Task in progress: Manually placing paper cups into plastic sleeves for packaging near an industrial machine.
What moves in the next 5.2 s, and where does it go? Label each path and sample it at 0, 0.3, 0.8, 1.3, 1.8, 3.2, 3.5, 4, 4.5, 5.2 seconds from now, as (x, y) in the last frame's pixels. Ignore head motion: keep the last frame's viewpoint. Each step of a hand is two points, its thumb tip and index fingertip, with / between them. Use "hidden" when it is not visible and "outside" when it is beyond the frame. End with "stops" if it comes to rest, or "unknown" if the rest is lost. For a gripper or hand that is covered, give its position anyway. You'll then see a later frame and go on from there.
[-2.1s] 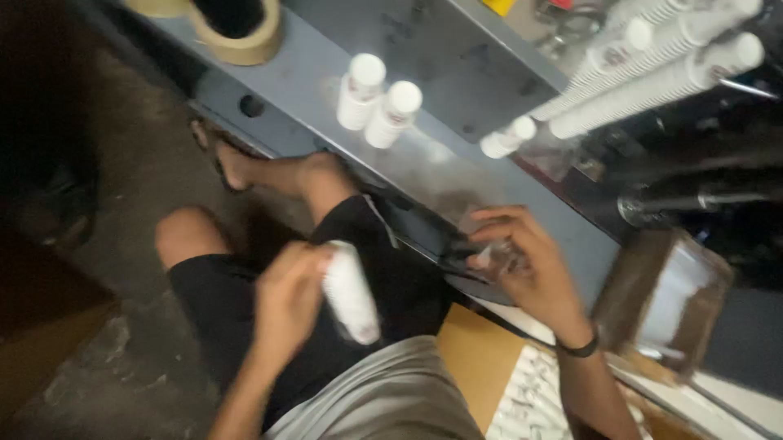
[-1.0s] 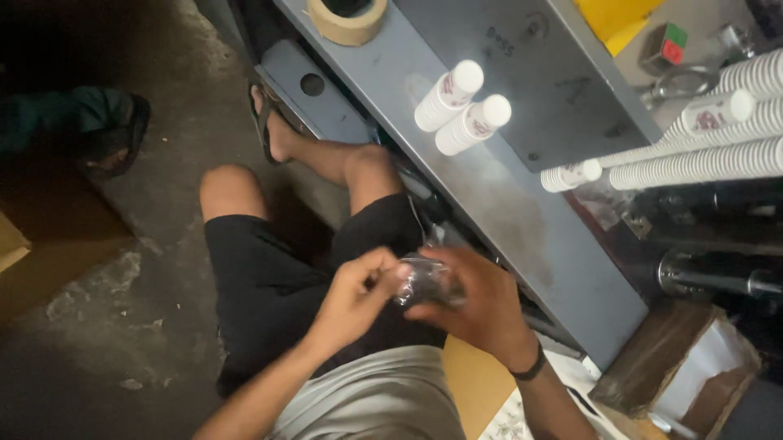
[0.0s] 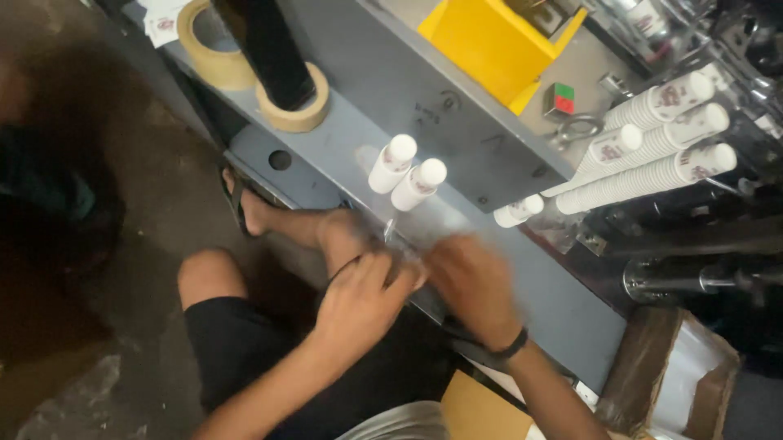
clear plastic sleeve: (401, 244) (434, 181) (482, 290) (405, 336) hidden hidden hidden hidden hidden hidden
short stack of paper cups: (418, 185) (436, 185) (477, 291) (403, 339) hidden hidden hidden hidden hidden hidden
small stack of paper cups: (519, 211) (519, 211) (519, 211) (519, 211) (519, 211) (536, 218) hidden hidden hidden hidden
stack of white paper cups: hidden hidden hidden hidden outside (574, 204) (702, 242) hidden hidden hidden
tall stack of paper cups: (596, 159) (596, 159) (596, 159) (596, 159) (596, 159) (596, 159) (596, 159) (619, 220) (546, 150) (501, 204)
left hand: (400, 288)/(413, 273) (411, 227)/(425, 209) (414, 298)/(422, 273) (404, 302)/(407, 303) (435, 338)/(440, 327) (453, 256)/(467, 254) (463, 258)/(470, 257) (472, 269)/(462, 222) (413, 210)/(383, 182) (434, 237)/(405, 204)
right hand: (429, 270)/(431, 255) (457, 207)/(459, 199) (386, 320)/(391, 308) (432, 304)/(446, 288) outside (528, 229)/(563, 204) (620, 211)/(664, 190) (588, 239)/(596, 199) (407, 201)/(422, 152) (424, 231)/(446, 183)

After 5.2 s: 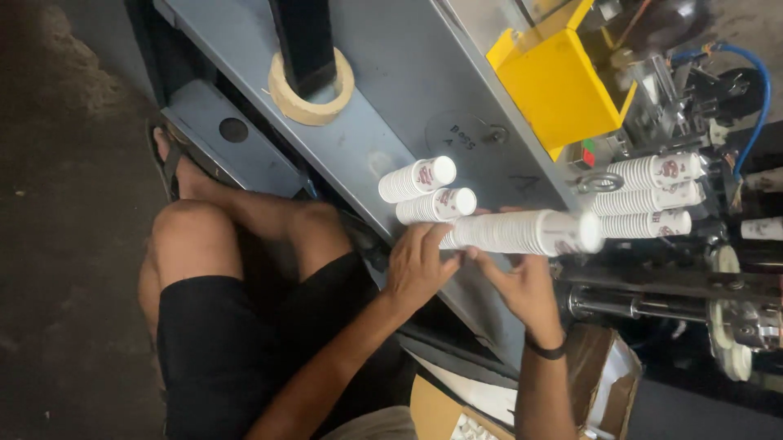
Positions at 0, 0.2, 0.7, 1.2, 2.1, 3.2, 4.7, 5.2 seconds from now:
tall stack of paper cups: (520, 232) (604, 264) (577, 283) (720, 261) hidden hidden hidden hidden
tall stack of paper cups: (642, 225) (642, 225) (642, 225) (642, 225) (592, 303) (620, 319) (543, 247) (543, 247)
short stack of paper cups: hidden hidden (482, 260) (468, 249) (485, 254) stops
clear plastic sleeve: hidden hidden hidden hidden hidden hidden (485, 361) (449, 382)
left hand: (460, 256)/(446, 223) (467, 262)/(443, 235) (477, 276)/(469, 249) (467, 273)/(457, 249) (524, 316)/(513, 288) (509, 320)/(508, 298) (468, 359)/(471, 363) (447, 359)/(450, 354)
right hand: (472, 255)/(499, 213) (524, 273)/(562, 236) (531, 289)/(588, 256) (697, 241)/(749, 252) (611, 318)/(618, 291) (592, 322)/(652, 310) (500, 371)/(504, 355) (454, 393)/(459, 393)

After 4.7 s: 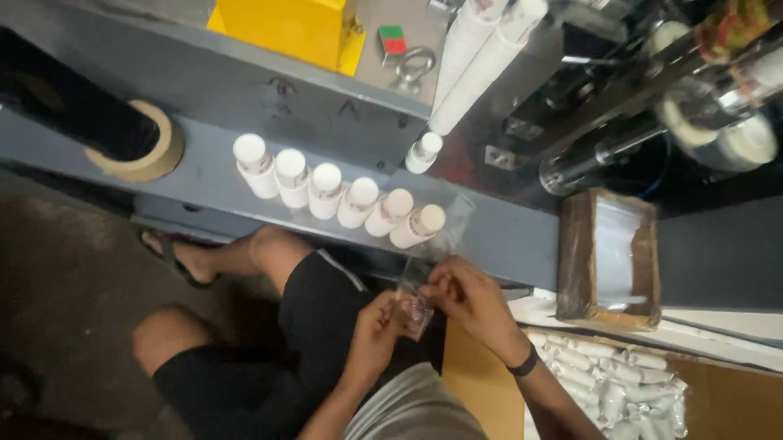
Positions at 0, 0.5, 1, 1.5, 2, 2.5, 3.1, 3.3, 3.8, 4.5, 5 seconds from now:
short stack of paper cups: (417, 226) (417, 226) (417, 226) (417, 226) (417, 226) (417, 226) (435, 252) (425, 292) (377, 345) hidden hidden
clear plastic sleeve: (418, 297) (361, 339) (330, 302) (341, 315) (327, 318) (343, 307) (415, 255) (432, 285) (391, 343) hidden hidden
clear plastic sleeve: hidden hidden hidden hidden hidden hidden hidden hidden hidden (632, 272) (504, 298)
left hand: (403, 303)/(414, 304) (345, 319)/(342, 315) (336, 354)/(330, 348) (342, 356)/(339, 355) (327, 349)/(317, 351) (368, 342)/(364, 349) (420, 300)/(420, 283) (400, 320)/(413, 279) (372, 337)/(357, 300) (476, 383)/(481, 370) (488, 299)/(492, 297)
right hand: (431, 300)/(430, 283) (379, 345)/(384, 343) (361, 329)/(356, 316) (378, 308)/(387, 313) (350, 310)/(353, 299) (372, 353)/(369, 350) (453, 270)/(447, 249) (422, 334)/(429, 325) (422, 351)/(422, 341) (637, 260)/(642, 258) (518, 284)/(535, 278)

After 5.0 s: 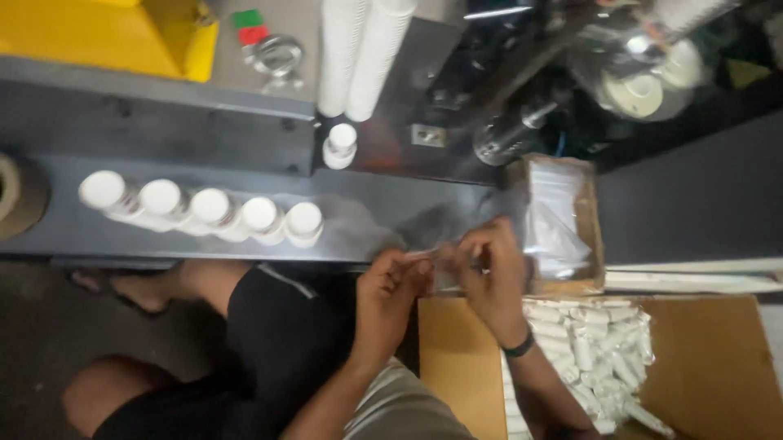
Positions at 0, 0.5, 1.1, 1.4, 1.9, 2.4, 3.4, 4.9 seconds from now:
short stack of paper cups: (303, 225) (303, 225) (303, 225) (303, 225) (303, 225) (303, 225) (303, 225) (329, 236)
clear plastic sleeve: (438, 263) (336, 308) (304, 304) (280, 356) (299, 335) (317, 339) (289, 338) (329, 224)
clear plastic sleeve: hidden (474, 239) (474, 239) (443, 229) (447, 233) (564, 195) (577, 217) (577, 217)
left hand: (423, 267)/(427, 264) (365, 293)/(332, 268) (343, 324)/(323, 311) (270, 338)/(278, 365) (293, 332)/(302, 349) (315, 334)/(320, 336) (297, 354)/(296, 360) (306, 301)/(309, 270)
right hand: (450, 245)/(463, 236) (368, 324)/(369, 313) (349, 316)/(354, 306) (405, 244)/(428, 211) (438, 235)/(452, 235) (546, 193)/(579, 178) (305, 357)/(315, 344) (347, 268)/(347, 255)

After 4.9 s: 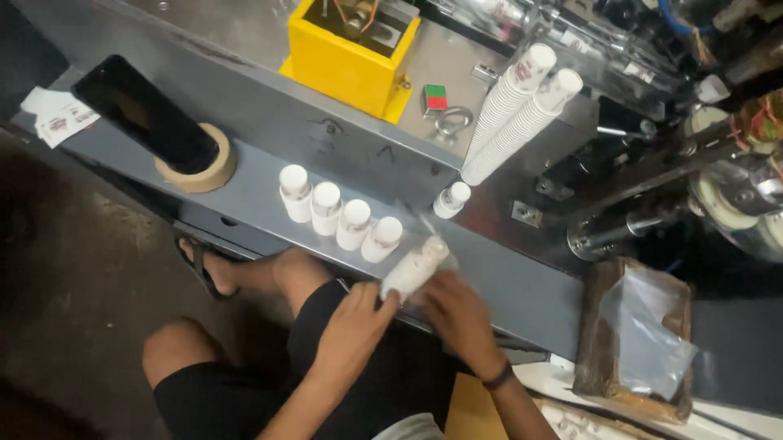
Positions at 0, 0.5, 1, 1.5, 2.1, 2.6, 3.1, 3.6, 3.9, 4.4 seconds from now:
short stack of paper cups: (412, 270) (372, 325) (439, 375) hidden hidden hidden hidden hidden hidden hidden
clear plastic sleeve: (418, 259) (372, 323) (438, 375) hidden hidden hidden hidden hidden hidden hidden
clear plastic sleeve: (652, 336) (652, 336) (652, 336) (644, 321) (544, 336) (373, 387) (364, 395) (386, 361) (390, 353) (358, 374)
left hand: (379, 318)/(392, 291) (376, 346)/(390, 338) (416, 352)/(421, 351) (466, 387)/(469, 364) (495, 339)/(484, 338) (365, 371)/(351, 387) (323, 385)/(323, 364) (344, 392)/(348, 377) (347, 378)/(341, 362) (342, 375)/(330, 390)
right hand: (421, 302)/(423, 291) (385, 339)/(389, 325) (438, 404)/(421, 342) (669, 325)/(679, 317) (469, 353)/(491, 311) (353, 412)/(353, 382) (362, 349)/(353, 361) (439, 292)/(416, 319) (350, 417)/(328, 358) (342, 410)/(330, 387)

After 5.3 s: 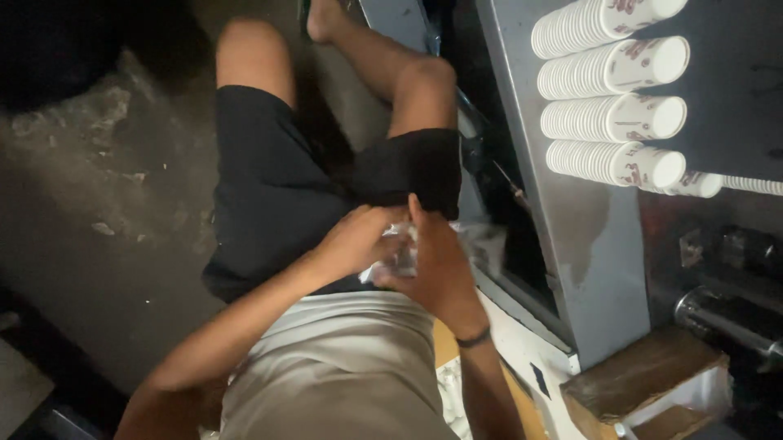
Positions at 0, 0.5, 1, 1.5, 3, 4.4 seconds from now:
short stack of paper cups: (614, 164) (614, 164) (614, 164) (614, 164) (614, 164) (568, 365)
clear plastic sleeve: (410, 248) (403, 240) (522, 252) (492, 272) (740, 356) (712, 368)
clear plastic sleeve: hidden hidden (393, 135) (457, 208) (650, 143) (563, 361)
left hand: (405, 242)/(415, 219) (396, 244)/(381, 247) (349, 191)/(361, 185) (445, 223)/(442, 221) (615, 233)/(654, 217) (544, 327)/(548, 321)
right hand: (379, 281)/(414, 197) (365, 268)/(372, 233) (477, 233)/(491, 227) (465, 241)/(465, 232) (700, 262)/(700, 218) (548, 324)/(555, 311)

